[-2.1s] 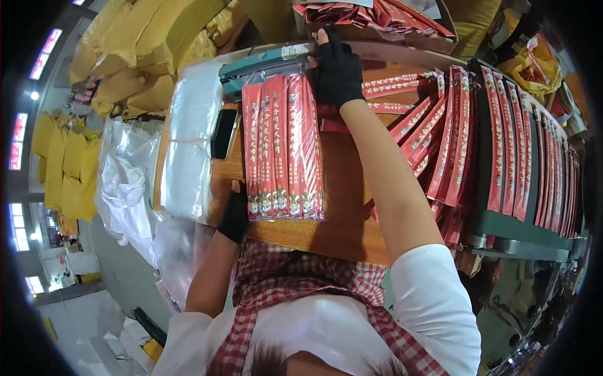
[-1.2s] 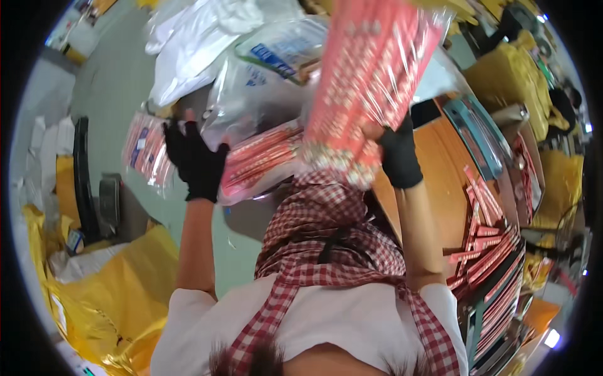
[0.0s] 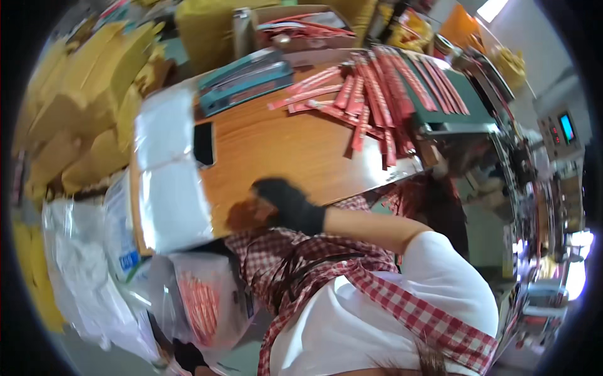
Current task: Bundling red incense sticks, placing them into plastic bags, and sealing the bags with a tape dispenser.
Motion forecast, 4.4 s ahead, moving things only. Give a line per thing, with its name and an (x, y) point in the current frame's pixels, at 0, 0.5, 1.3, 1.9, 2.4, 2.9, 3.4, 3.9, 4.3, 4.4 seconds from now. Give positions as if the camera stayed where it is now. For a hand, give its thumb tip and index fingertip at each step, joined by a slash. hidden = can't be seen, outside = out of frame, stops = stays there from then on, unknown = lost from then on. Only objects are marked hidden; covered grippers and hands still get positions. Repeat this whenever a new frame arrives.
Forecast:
bundle of red incense sleeves: (363, 99) (373, 97) (333, 119) (347, 125) (324, 152) (315, 154) (306, 165) (333, 103) (324, 90) (331, 102)
left hand: (188, 344)/(175, 339) (316, 102)/(306, 85) (331, 110)/(332, 114) (324, 109)/(331, 107) (295, 173)/(264, 165) (280, 140)/(288, 145) (297, 143)/(292, 141) (340, 120)/(322, 66) (304, 64)/(310, 65) (301, 57)/(309, 58)
right hand: (266, 219)/(253, 191) (446, 106)/(453, 103) (338, 117)/(346, 116) (326, 112)/(332, 110) (343, 141)/(357, 141) (330, 125)/(348, 129) (321, 139)/(301, 142) (363, 157)/(346, 59) (335, 101)/(311, 68) (368, 46)/(301, 68)

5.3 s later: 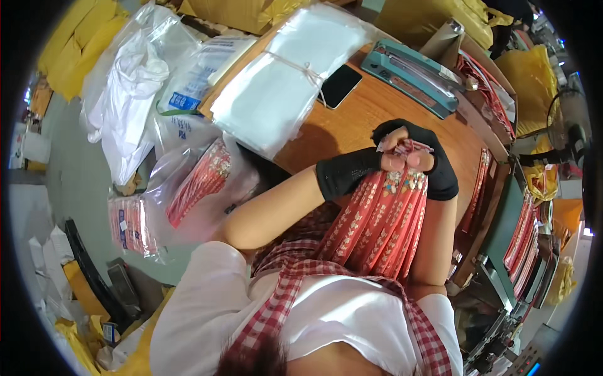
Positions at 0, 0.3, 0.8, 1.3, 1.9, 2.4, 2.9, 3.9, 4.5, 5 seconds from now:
bundle of red incense sleeves: (382, 216) (381, 212) (382, 202) (357, 196) (385, 208) (383, 219) (372, 202) (463, 152) (437, 213) (403, 166)
clear plastic bag: hidden (276, 86) (283, 82) (292, 92) (314, 102) (355, 121) (381, 154) (455, 148) (429, 203) (406, 152)
left hand: (398, 166)/(409, 159) (263, 127)/(258, 115) (256, 120)/(255, 112) (320, 108)/(324, 111) (398, 101)/(388, 105) (428, 158)/(424, 156) (359, 204)/(359, 200) (418, 88)/(431, 47) (451, 139)/(419, 136) (406, 153)/(407, 136)
right hand: (415, 163)/(389, 138) (419, 152)/(394, 143) (411, 140)/(391, 132) (353, 123)/(342, 124) (402, 143)/(385, 134) (412, 150)/(398, 139) (385, 208)/(384, 196) (535, 186)/(541, 173) (452, 167)/(465, 152) (484, 56)/(493, 53)

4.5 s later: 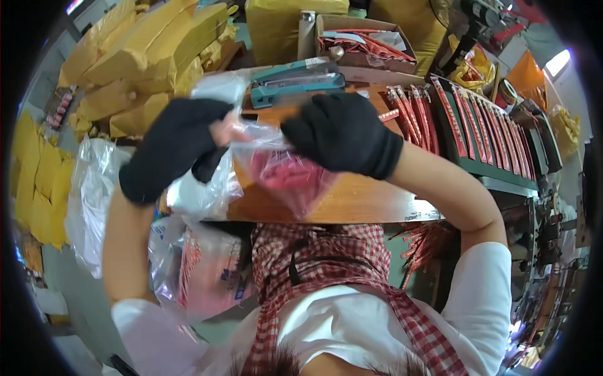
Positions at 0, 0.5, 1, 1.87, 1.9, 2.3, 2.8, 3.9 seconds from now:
large translucent bag of red packs: (205, 268) (205, 268) (205, 268) (205, 268) (205, 268) (203, 280) (221, 288) (235, 333)
bundle of red incense sleeves: (290, 177) (301, 160) (310, 139) (291, 156) stops
clear plastic bag: (287, 174) (298, 148) (309, 135) (291, 156) stops
left hand: (229, 133)/(232, 143) (297, 149)/(294, 136) (293, 112)/(298, 113) (264, 202)/(251, 189) (260, 210)/(241, 194) (168, 292)/(143, 292) (235, 295)/(230, 294) (238, 322)/(233, 316)
right hand: (301, 135)/(299, 118) (318, 25)/(325, 15) (332, 71)/(334, 57) (303, 164)/(313, 144) (306, 158)/(315, 137) (211, 251)/(205, 247) (220, 271)/(214, 273) (218, 296)/(215, 298)

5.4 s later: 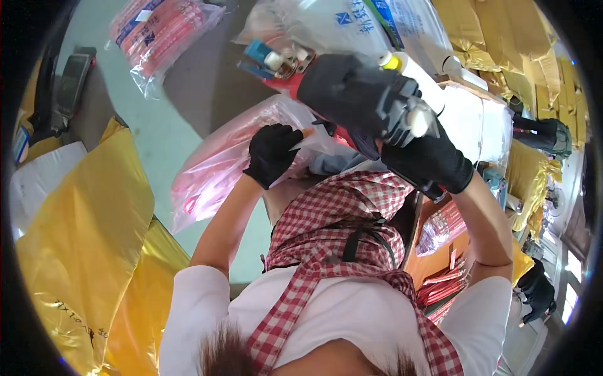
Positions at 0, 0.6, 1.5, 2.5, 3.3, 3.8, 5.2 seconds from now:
large translucent bag of red packs: (236, 160) (237, 157) (237, 158) (224, 177) (269, 133) (274, 141) (246, 155)
black and red handheld bag stitcher: (363, 103) (365, 113) (365, 137) (251, 196) (205, 245) (205, 271) (300, 50)
left hand: (295, 147)/(303, 131) (307, 152)/(309, 131) (259, 176)/(265, 158) (188, 215)/(188, 208) (187, 191)/(213, 190) (197, 291)/(201, 286) (218, 207)/(218, 210)
right hand: (377, 143)/(379, 97) (364, 144)/(365, 111) (364, 139)/(359, 137) (243, 217)/(228, 213) (210, 268)/(200, 252) (257, 295)/(236, 270) (298, 140)/(305, 111)

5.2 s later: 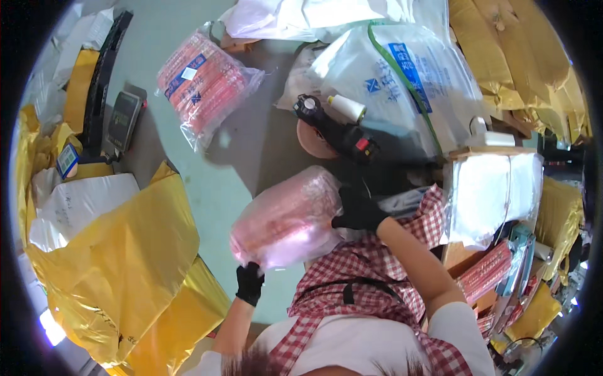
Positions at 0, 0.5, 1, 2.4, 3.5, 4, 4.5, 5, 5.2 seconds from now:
large translucent bag of red packs: (287, 218) (219, 147) (247, 77) stops
bundle of red incense sleeves: hidden (474, 344) (474, 344) (468, 318) (484, 335) (476, 328) (496, 361) (488, 349) (503, 352)
left hand: (257, 262)/(257, 265) (95, 158)/(83, 149) (403, 178)/(414, 146) (463, 311)/(474, 277) (486, 326)/(498, 309) (489, 313)/(493, 301) (502, 356)/(518, 335) (501, 330)/(501, 325) (515, 338)/(512, 328)
right hand: (331, 213)/(339, 186) (295, 52)/(281, 58) (422, 275)/(430, 269) (446, 326)/(451, 325) (483, 331)/(489, 316) (486, 318)/(489, 300) (467, 375)/(499, 352) (496, 365)/(497, 323) (485, 359)/(509, 349)

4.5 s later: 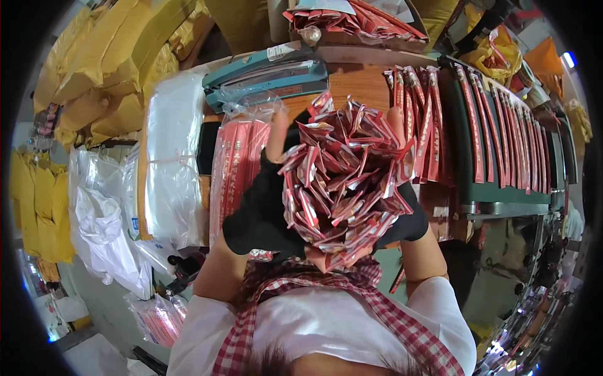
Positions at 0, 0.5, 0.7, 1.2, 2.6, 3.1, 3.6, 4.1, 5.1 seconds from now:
bundle of red incense sleeves: (344, 179) (333, 184) (294, 177) (264, 248) (230, 251) (257, 236) (286, 258) (312, 224) (303, 209)
clear plastic bag: hidden hidden hidden hidden (164, 198) (174, 189) (196, 175) (275, 137) (303, 172)
left hand: (281, 201)/(281, 102) (284, 159)/(309, 129) (246, 151)/(290, 113) (242, 190)/(268, 178) (193, 192)/(202, 190) (155, 199)/(160, 199) (255, 176)/(252, 178) (308, 181)/(301, 184) (284, 237)/(281, 218)
right hand: (361, 272)/(385, 109) (392, 145)/(333, 117) (297, 245)/(326, 116) (248, 168)/(258, 122) (215, 190)/(209, 195) (242, 167)/(234, 175) (270, 174)/(236, 163) (322, 175)/(306, 176) (336, 220)/(337, 214)

